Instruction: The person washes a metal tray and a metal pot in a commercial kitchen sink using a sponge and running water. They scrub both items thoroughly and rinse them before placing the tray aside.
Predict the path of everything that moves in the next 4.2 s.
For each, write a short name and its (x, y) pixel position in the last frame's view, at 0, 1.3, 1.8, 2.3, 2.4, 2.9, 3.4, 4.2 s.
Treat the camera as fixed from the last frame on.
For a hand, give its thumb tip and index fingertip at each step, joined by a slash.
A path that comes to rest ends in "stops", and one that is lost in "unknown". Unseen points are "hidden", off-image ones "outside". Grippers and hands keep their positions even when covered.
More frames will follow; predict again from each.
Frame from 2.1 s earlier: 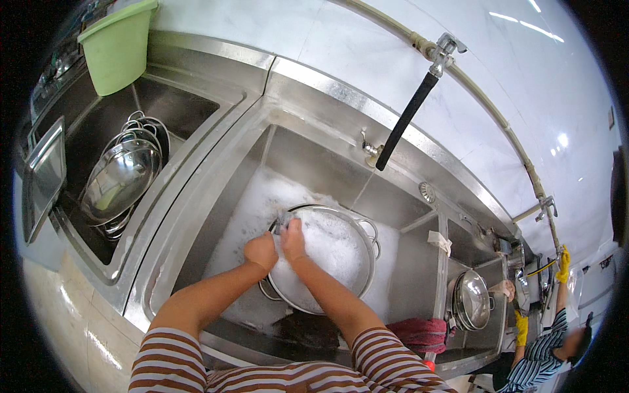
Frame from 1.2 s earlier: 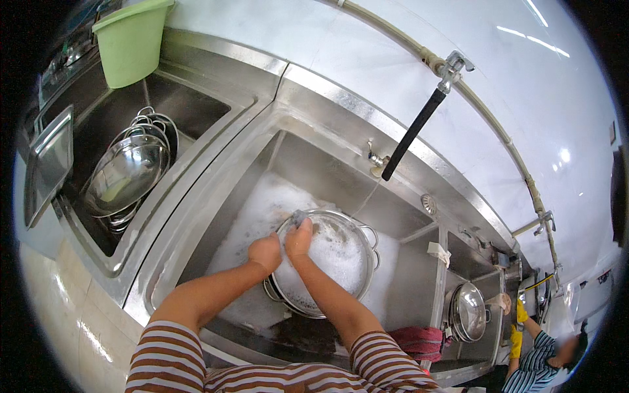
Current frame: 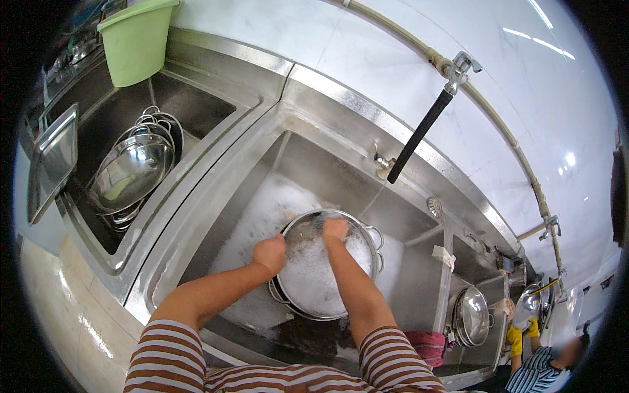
steel pot with two handles: (327, 262) (326, 262) (321, 262) (326, 266) (324, 266) (321, 261) (317, 254) (317, 251)
grey scouring sponge: (329, 222) (348, 247) hidden hidden hidden hidden hidden hidden
left hand: (278, 252)/(277, 246) (278, 251)/(277, 244) (276, 244)/(274, 238) (279, 254)/(273, 240) (277, 262)/(270, 249) (271, 251)/(272, 261) (267, 230)/(266, 246) (274, 229)/(268, 241)
right hand: (328, 219)/(328, 222) (349, 249)/(350, 250) (295, 263)/(296, 261) (337, 269)/(338, 269) (335, 270)/(335, 271) (292, 286)/(292, 283) (271, 270)/(269, 264) (308, 227)/(312, 227)

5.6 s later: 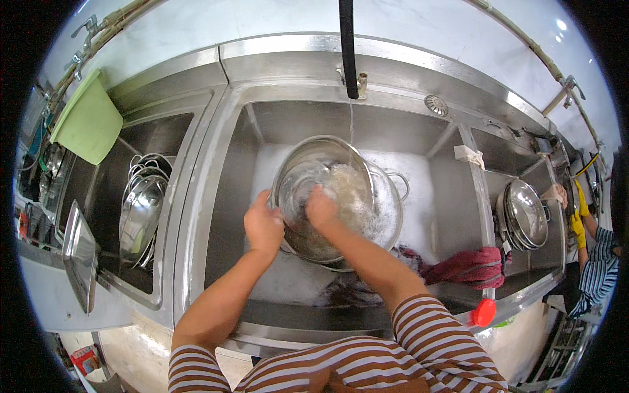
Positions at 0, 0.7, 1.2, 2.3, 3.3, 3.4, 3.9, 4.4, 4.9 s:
grey scouring sponge: (309, 195) (296, 185) (285, 177) (330, 150) (328, 158) (328, 158) (314, 156) (309, 157) (317, 154)
right hand: (308, 199)/(312, 191) (334, 207)/(335, 203) (279, 184)/(285, 180) (333, 144)/(331, 149) (338, 154)/(340, 157) (332, 153)/(335, 157) (320, 152)/(325, 157) stops

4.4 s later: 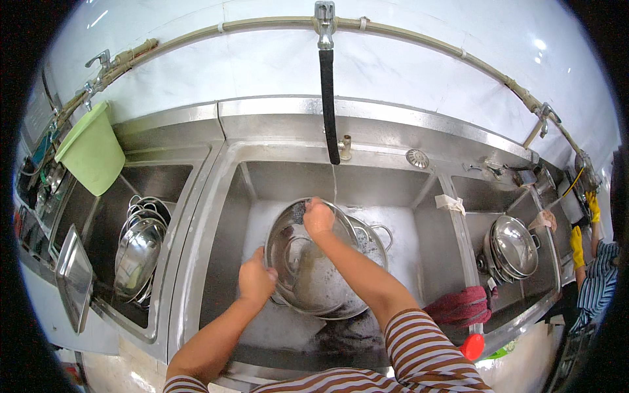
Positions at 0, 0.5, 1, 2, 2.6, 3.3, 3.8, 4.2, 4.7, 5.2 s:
grey scouring sponge: (302, 211) (310, 209) (322, 218) (305, 220) hidden hidden (292, 298) (299, 301) (307, 305) (353, 235)
right hand: (312, 205)/(315, 208) (316, 206)/(320, 208) (326, 214)/(331, 213) (304, 217)/(312, 217) (309, 272)/(312, 265) (354, 281)/(353, 279) (293, 299)/(290, 296) (352, 288)/(346, 287) (314, 313)/(313, 310) (358, 246)/(358, 243)

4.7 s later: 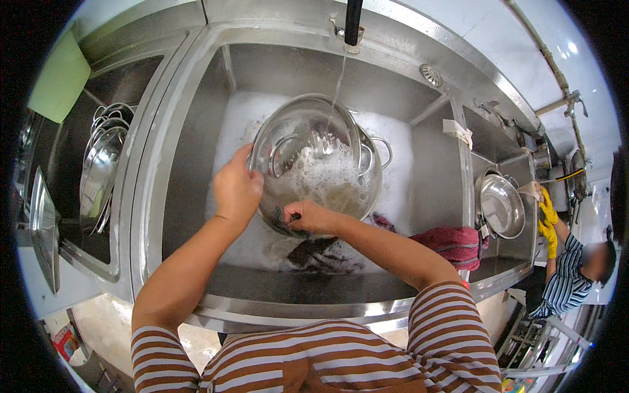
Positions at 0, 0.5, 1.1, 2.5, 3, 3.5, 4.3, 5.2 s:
steel pot with two handles: (307, 165) (305, 164) (307, 164) (305, 172) (312, 127) (297, 146) (303, 169) (307, 169)
grey scouring sponge: (285, 217) (343, 141) (268, 196) (316, 166) (307, 140) (296, 111) (301, 128) (315, 180)
left hand: (253, 172)/(251, 147) (252, 174)/(250, 144) (254, 156)/(251, 146) (250, 172)/(247, 152) (255, 175)/(251, 142) (246, 174)/(240, 147) (251, 184)/(248, 176) (253, 183)/(248, 173)
right hand: (293, 227)/(292, 223) (346, 154)/(347, 150) (266, 193)/(265, 187) (316, 173)/(318, 171) (260, 155)/(266, 148) (289, 125)/(293, 124) (296, 135)/(300, 136) (316, 179)/(319, 176)

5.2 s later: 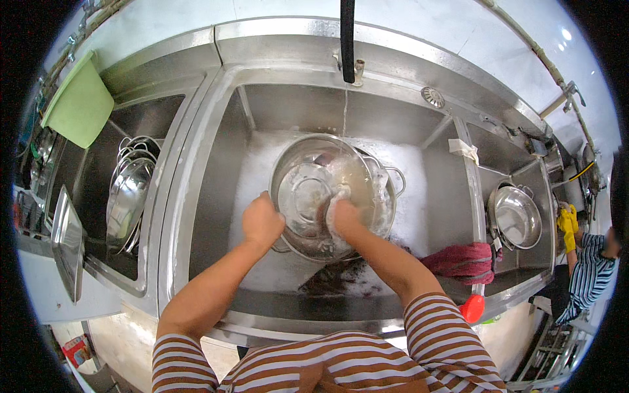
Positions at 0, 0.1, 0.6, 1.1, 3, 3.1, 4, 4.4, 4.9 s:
steel pot with two handles: (322, 198) (322, 197) (327, 193) (338, 208) (322, 196) (322, 196) (326, 211) (333, 219) (321, 205)
grey scouring sponge: (332, 209) hidden hidden hidden (286, 177) (291, 177) (328, 158) (350, 145) (327, 149)
left hand: (273, 213)/(268, 204) (273, 212)/(268, 203) (275, 207)/(273, 188) (291, 212)/(323, 200) (300, 198)/(293, 204) (300, 198)/(293, 205) (301, 196)/(307, 206) (307, 196)/(314, 206) (305, 184)/(312, 203)
right hand: (333, 208)/(337, 205) (315, 216)/(319, 214) (339, 201)/(340, 197) (419, 214)/(425, 216) (302, 191)/(298, 178) (303, 180)/(301, 169) (330, 174)/(336, 173) (349, 150)/(353, 150) (327, 169)/(327, 165)

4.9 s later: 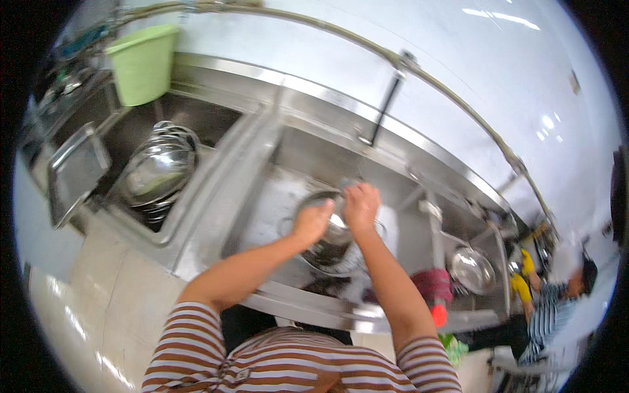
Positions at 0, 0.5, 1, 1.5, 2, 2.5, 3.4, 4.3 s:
steel pot with two handles: (336, 222) (351, 223) (345, 227) (346, 226) (358, 229) (357, 229) (358, 232) (352, 223)
left hand: (331, 203)/(327, 222) (347, 204)/(338, 222) (341, 197)/(339, 215) (351, 204)/(345, 211) (358, 212)/(345, 225) (335, 204)/(331, 225) (337, 216)/(332, 224) (337, 213)/(328, 223)
right hand: (347, 198)/(348, 195) (366, 188)/(369, 190) (346, 200)/(350, 200) (363, 197)/(369, 196) (384, 187)/(383, 191) (348, 220)/(350, 223) (355, 219)/(359, 222) (367, 213)/(370, 217)

